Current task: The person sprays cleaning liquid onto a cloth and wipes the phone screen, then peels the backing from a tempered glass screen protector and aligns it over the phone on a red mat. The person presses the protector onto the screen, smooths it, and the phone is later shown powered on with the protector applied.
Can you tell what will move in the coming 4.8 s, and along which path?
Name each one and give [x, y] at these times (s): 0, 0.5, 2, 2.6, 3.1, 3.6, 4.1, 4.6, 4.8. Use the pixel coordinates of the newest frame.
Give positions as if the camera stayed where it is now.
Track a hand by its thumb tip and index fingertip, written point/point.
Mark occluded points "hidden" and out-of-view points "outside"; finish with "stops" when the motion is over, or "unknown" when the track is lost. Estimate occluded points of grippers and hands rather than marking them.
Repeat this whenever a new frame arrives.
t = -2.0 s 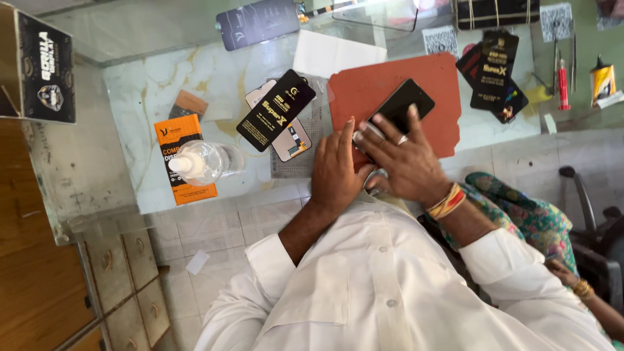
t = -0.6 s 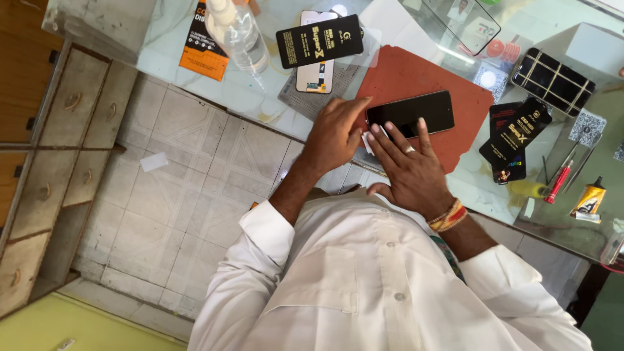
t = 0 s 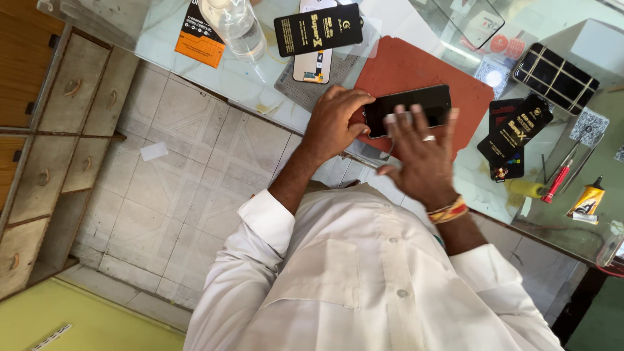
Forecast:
small white wipe: [392, 122] [389, 127] [386, 127] [405, 116] [410, 114] stops
left hand: [367, 132]/[371, 102] [368, 128]/[366, 119] [370, 118]/[367, 112] [370, 116]/[367, 114] [371, 121]/[367, 113] [373, 121]/[368, 116] [369, 121]/[365, 117] [368, 118]/[365, 116] [368, 113]/[364, 113]
right hand: [370, 168]/[391, 116] [364, 175]/[383, 123] [366, 175]/[381, 124] [372, 163]/[393, 113] [385, 158]/[406, 110] [380, 158]/[401, 112] stops

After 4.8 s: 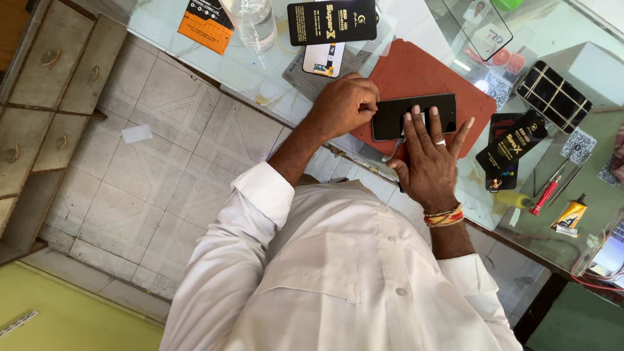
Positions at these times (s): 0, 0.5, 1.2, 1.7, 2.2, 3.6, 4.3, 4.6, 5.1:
small white wipe: [415, 118] [406, 121] [432, 108] [427, 111] [395, 114] [379, 142] [384, 142] [425, 136] [430, 127]
left hand: [371, 113]/[367, 112] [371, 111]/[370, 109] [376, 107]/[382, 93] [377, 100]/[384, 90] [377, 101]/[385, 92] [375, 113]/[387, 100] [373, 113]/[384, 106] [376, 144]/[391, 106] [386, 152]/[392, 103]
right hand: [386, 160]/[406, 114] [375, 163]/[397, 116] [396, 147]/[425, 102] [383, 150]/[411, 104] [367, 152]/[399, 109] [357, 182]/[385, 138] [355, 176]/[388, 134] [374, 169]/[414, 132] [394, 162]/[421, 127]

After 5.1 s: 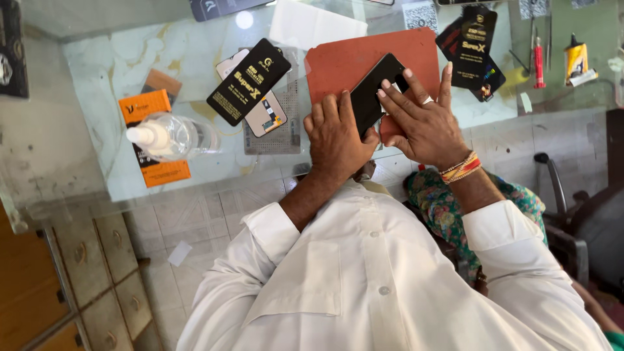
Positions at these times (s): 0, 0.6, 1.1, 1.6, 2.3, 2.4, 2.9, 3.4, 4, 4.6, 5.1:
black smartphone: [375, 97] [364, 95] stops
small white wipe: [390, 91] [383, 94] [381, 92] [381, 93] [380, 93] [379, 93] [380, 94] [380, 94] [378, 96] [389, 80] [364, 114]
left hand: [371, 135]/[343, 95] [344, 141]/[325, 101] [339, 140]/[336, 129] [342, 148]/[348, 134] [351, 133]/[316, 105] [352, 133]/[316, 104] [348, 136]/[316, 105] [344, 141]/[316, 107] [330, 135]/[327, 138] [342, 132]/[339, 132] [341, 131]/[339, 133]
right hand: [383, 143]/[383, 94] [385, 143]/[373, 92] [384, 143]/[371, 90] [384, 143]/[372, 90] [383, 143]/[371, 91] [382, 144]/[370, 90] [382, 144]/[370, 91] [383, 144]/[370, 91] [383, 146]/[369, 94] [392, 133]/[374, 80] [376, 160]/[355, 109]

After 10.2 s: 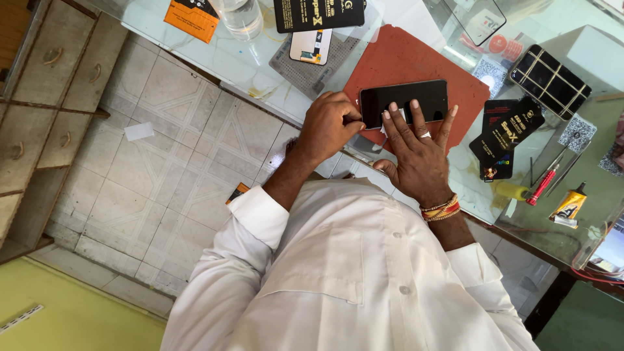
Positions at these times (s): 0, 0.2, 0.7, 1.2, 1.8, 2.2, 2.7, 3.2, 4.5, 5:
black smartphone: [404, 104] [404, 105] [404, 105] [403, 104] [404, 104] [404, 104] [404, 106] [408, 114] [424, 114] [424, 115]
small white wipe: [392, 119] [392, 119] [392, 118] [391, 118] [387, 119] [364, 87] [436, 112] [389, 122] [444, 119] [406, 109]
left hand: [363, 125]/[356, 121] [362, 124]/[354, 123] [353, 118]/[357, 107] [361, 128]/[375, 109] [309, 113]/[320, 92] [327, 117]/[325, 103] [356, 114]/[360, 96] [368, 141]/[384, 85] [381, 90]/[396, 74] [393, 77]/[409, 70]
right hand: [368, 165]/[386, 113] [368, 165]/[386, 112] [368, 164]/[386, 112] [368, 166]/[384, 113] [363, 169]/[378, 117] [341, 138]/[356, 78] [398, 146]/[428, 99] [358, 155]/[395, 114] [394, 133]/[437, 109] [364, 134]/[407, 104]

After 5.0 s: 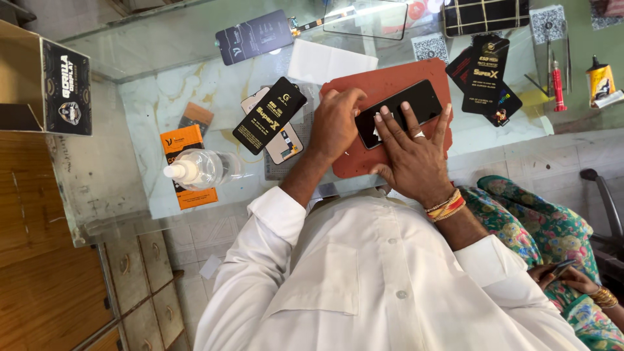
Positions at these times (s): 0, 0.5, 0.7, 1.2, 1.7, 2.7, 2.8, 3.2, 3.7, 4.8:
small white wipe: [381, 124] [356, 120] [370, 149] [407, 120] [416, 99] [399, 105] [431, 108] [416, 113] [398, 120] hidden
left hand: [352, 104]/[360, 91] [330, 109]/[338, 95] [346, 119]/[341, 112] [360, 129]/[356, 116] [351, 119]/[353, 117] [365, 152]/[360, 93] [365, 152]/[360, 92] [358, 155]/[353, 96] [320, 160]/[317, 150] [314, 185]/[318, 183]
right hand: [366, 168]/[379, 117] [348, 168]/[352, 116] [365, 191]/[365, 140] [393, 162]/[407, 114] [384, 143]/[404, 90] [378, 158]/[395, 115] [393, 148]/[424, 106] [387, 147]/[417, 103] [373, 167]/[395, 118] [337, 157]/[350, 106]

